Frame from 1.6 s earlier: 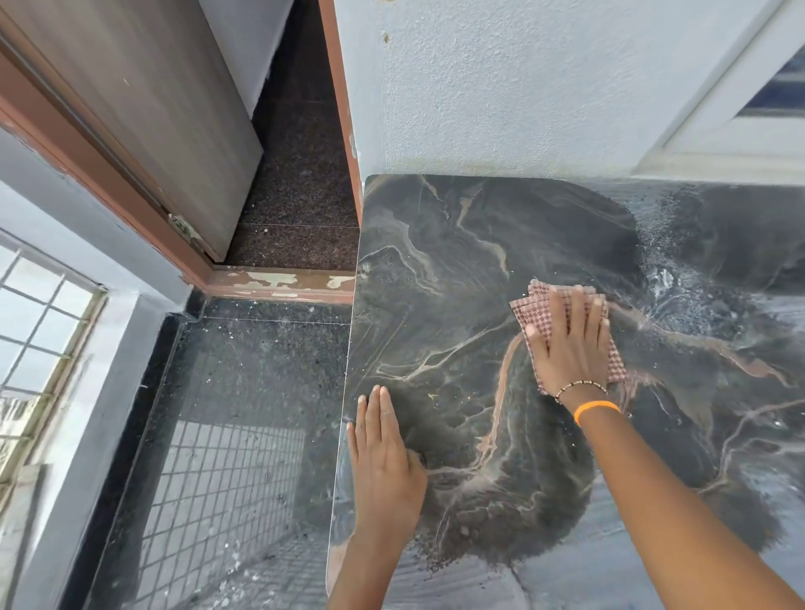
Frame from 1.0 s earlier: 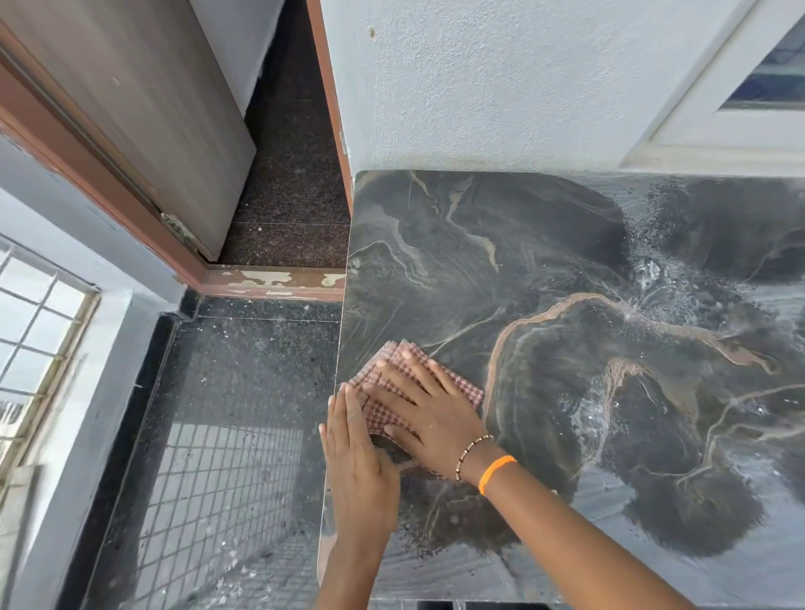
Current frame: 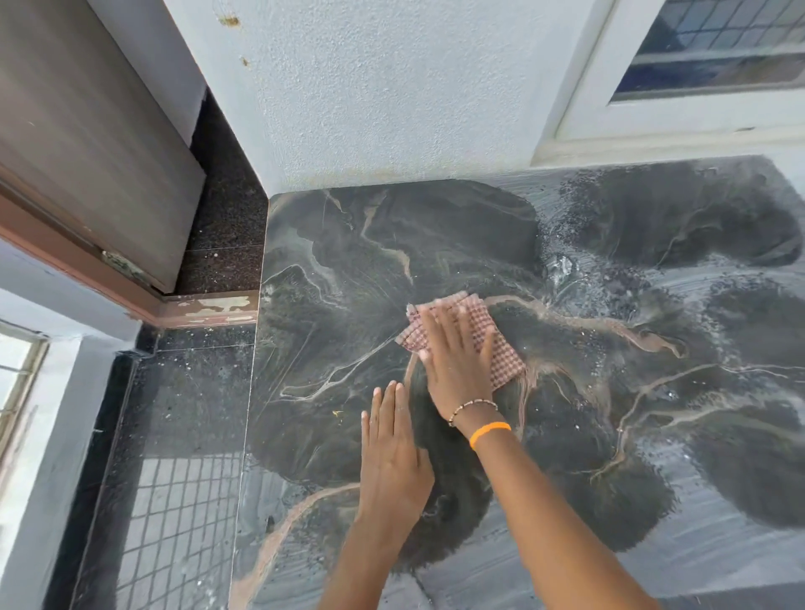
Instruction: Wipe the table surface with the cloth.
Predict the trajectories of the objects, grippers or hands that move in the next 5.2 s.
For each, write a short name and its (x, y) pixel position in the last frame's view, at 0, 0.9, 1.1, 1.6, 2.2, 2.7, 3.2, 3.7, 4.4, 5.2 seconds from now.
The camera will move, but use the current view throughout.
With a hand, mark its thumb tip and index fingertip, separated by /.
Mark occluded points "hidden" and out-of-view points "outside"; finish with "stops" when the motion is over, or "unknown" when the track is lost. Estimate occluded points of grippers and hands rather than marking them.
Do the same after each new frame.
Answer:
red and white checkered cloth: (462, 340) (596, 353) (513, 307) (465, 359) (591, 329) (510, 245) (605, 280) (573, 199) (475, 201) (608, 235)
left hand: (401, 442)/(392, 377) (462, 401)/(461, 364) (441, 413)/(444, 381) (426, 407)/(440, 380) (487, 387)/(498, 348) (511, 370)/(523, 341) (508, 355)/(522, 323) (533, 304)/(502, 279) (505, 317)/(503, 285) (529, 310)/(533, 259)
right hand: (431, 348)/(428, 306) (542, 344)/(576, 314) (470, 308)/(494, 275) (458, 398)/(428, 370) (550, 351)/(554, 304) (492, 266)/(474, 236) (570, 290)/(577, 251) (548, 206)/(545, 176) (457, 214)/(448, 186) (574, 235)/(587, 201)

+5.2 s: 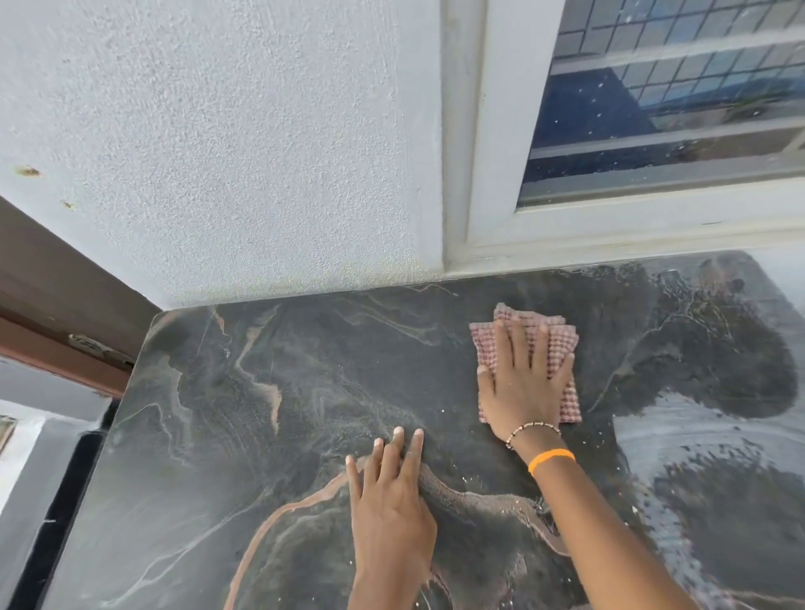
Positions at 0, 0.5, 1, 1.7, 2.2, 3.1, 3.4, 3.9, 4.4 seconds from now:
red and white checkered cloth: (527, 365) (600, 324) (489, 355) (600, 421) (381, 503) (661, 602) (642, 512) outside (780, 399)
left hand: (403, 481)/(412, 412) (442, 500)/(422, 453) (404, 522)/(399, 480) outside/(376, 553) outside outside (579, 605)/(580, 584) (697, 589)/(670, 502) (671, 556)/(647, 474)
right hand: (486, 364)/(503, 321) (566, 323)/(576, 283) (452, 360)/(462, 316) (566, 424)/(568, 373) (345, 528)/(341, 466) (607, 598)/(620, 529) (614, 533)/(595, 468) (801, 587)/(787, 513) (743, 408)/(732, 356)

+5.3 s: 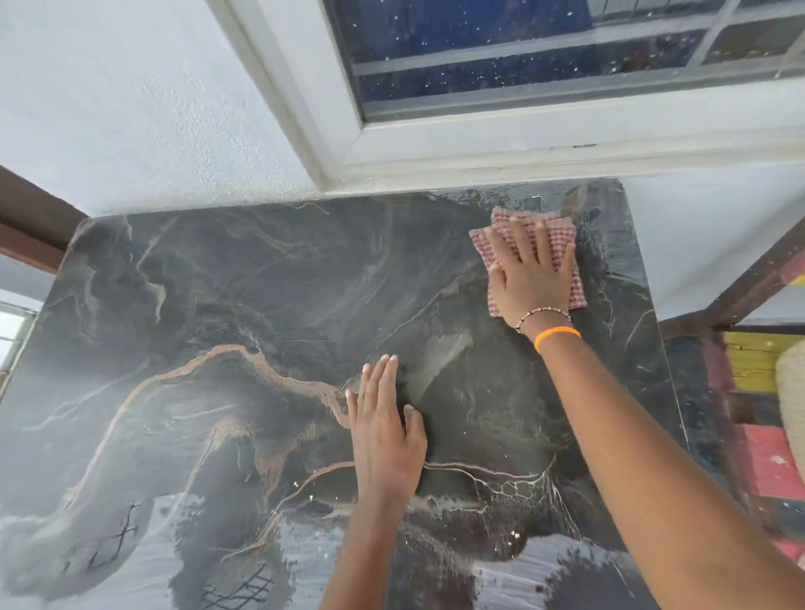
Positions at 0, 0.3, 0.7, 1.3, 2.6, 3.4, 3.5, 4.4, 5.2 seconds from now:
red and white checkered cloth: (530, 260) (593, 335) (403, 253) (606, 248) (386, 263) (625, 362) (585, 367) (637, 430) (361, 524)
left hand: (400, 405)/(389, 353) (417, 396)/(405, 353) (424, 392)/(418, 366) (441, 361)/(429, 337) (347, 385)/(355, 368) (384, 469)/(412, 429) (372, 474)/(398, 438) (355, 561)/(355, 515) outside/(284, 583)
right hand: (498, 268)/(493, 231) (546, 333)/(563, 293) (378, 266)/(367, 234) (568, 237)/(594, 207) (357, 283)/(352, 245) (578, 353)/(607, 308) (538, 361)/(573, 313) (601, 428)/(619, 376) (332, 558)/(325, 495)

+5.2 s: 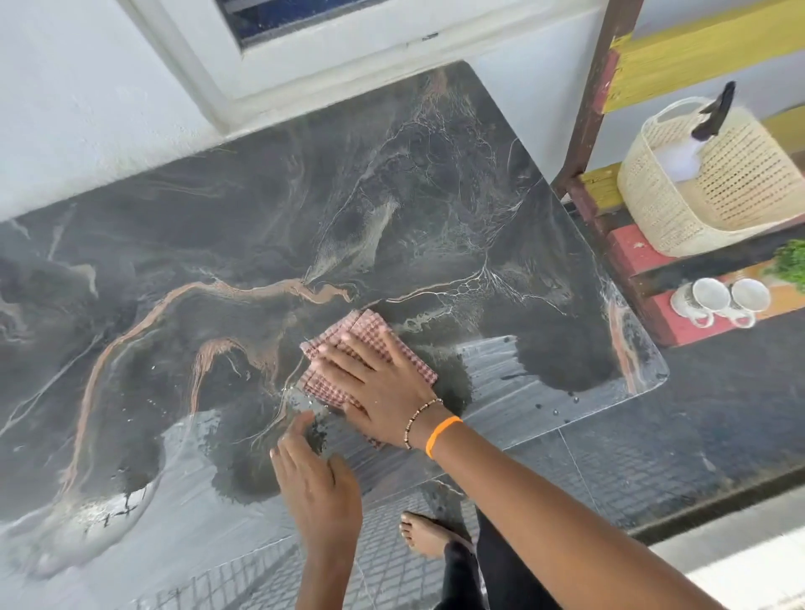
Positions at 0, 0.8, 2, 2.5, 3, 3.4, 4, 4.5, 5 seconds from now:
red and white checkered cloth: (362, 367) (540, 396) (217, 465) (284, 379) (132, 443) (170, 447) outside (43, 428) outside
left hand: (330, 465)/(316, 418) (368, 469)/(370, 416) outside/(121, 559) (129, 547)/(92, 512) (71, 556)/(57, 531) (30, 556)/outside outside outside outside
right hand: (348, 402)/(324, 357) (504, 410)/(519, 353) (205, 511)/(174, 461) (281, 403)/(243, 366) (123, 488)/(85, 445) (173, 484)/(129, 460) outside (29, 452)/(18, 410) outside

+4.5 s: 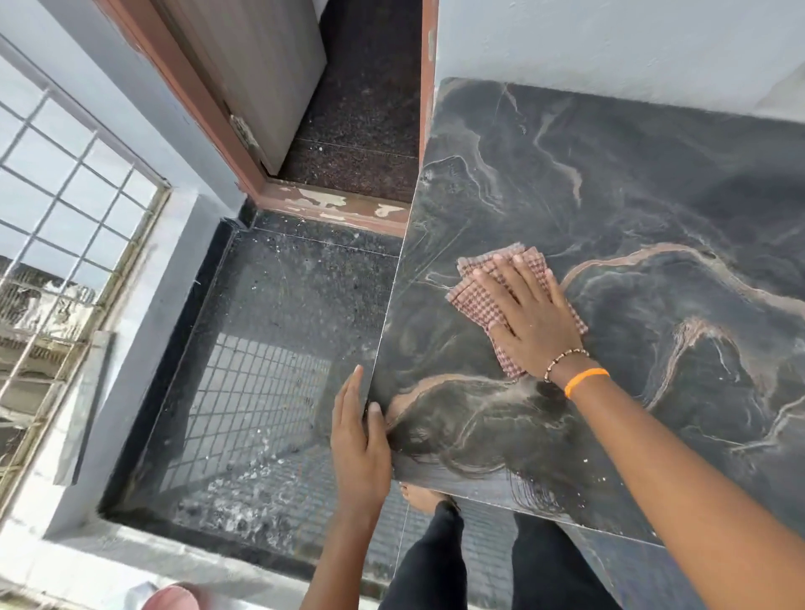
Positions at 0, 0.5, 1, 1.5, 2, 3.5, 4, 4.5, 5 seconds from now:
red and white checkered cloth: (514, 306) (396, 369) (546, 341) (390, 416) (553, 471) (446, 369) (664, 379) outside (738, 491)
left hand: (371, 402)/(362, 365) (315, 425)/(324, 398) (342, 431)/(361, 416) (345, 475)/(358, 453) (449, 534)/(453, 505) (430, 518)/(452, 515) (503, 493)/(530, 491) (580, 524)/(611, 534) (524, 515)/(550, 519)
right hand: (498, 320)/(483, 273) (370, 405)/(347, 356) (523, 356)/(528, 304) (353, 458)/(353, 395) (535, 496)/(520, 432) (417, 395)/(400, 355) (619, 374)/(639, 332) outside (703, 497)/(747, 455)

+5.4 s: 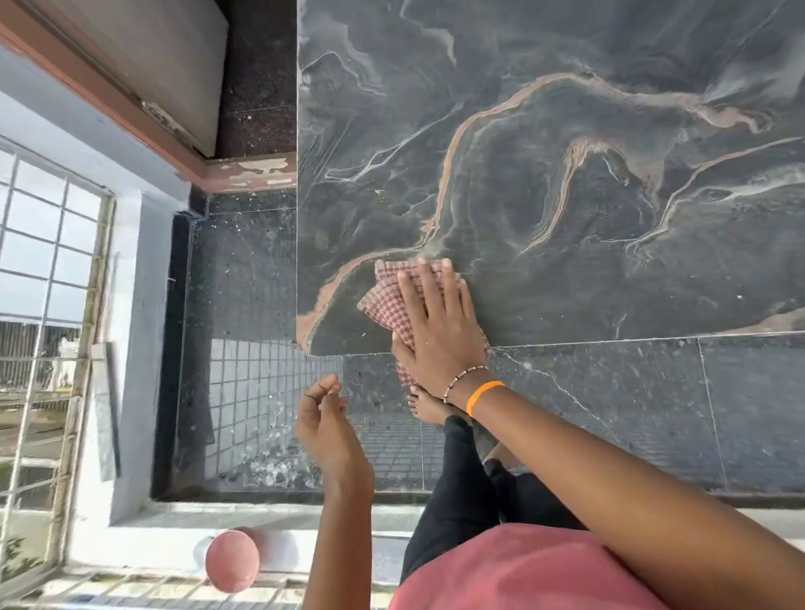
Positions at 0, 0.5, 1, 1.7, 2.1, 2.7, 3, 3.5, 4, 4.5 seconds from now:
red and white checkered cloth: (418, 313) (360, 301) (473, 215) (283, 314) (420, 275) (412, 299) (303, 356) (486, 206) (787, 242) (535, 300)
left hand: (335, 393)/(336, 382) (294, 414)/(290, 399) (339, 354)/(344, 341) (281, 393)/(274, 381) (335, 379)/(332, 367) (340, 420)/(332, 401) (331, 442)/(323, 427) (468, 378)/(480, 362) (504, 389)/(490, 337) (511, 409)/(498, 339)
right hand: (396, 337)/(407, 274) (363, 304)/(340, 297) (463, 230)/(472, 176) (312, 327)/(274, 325) (447, 311)/(409, 269) (424, 344)/(406, 289) (348, 357)/(297, 361) (512, 228)/(478, 189) (755, 281)/(791, 219) (559, 336)/(515, 295)

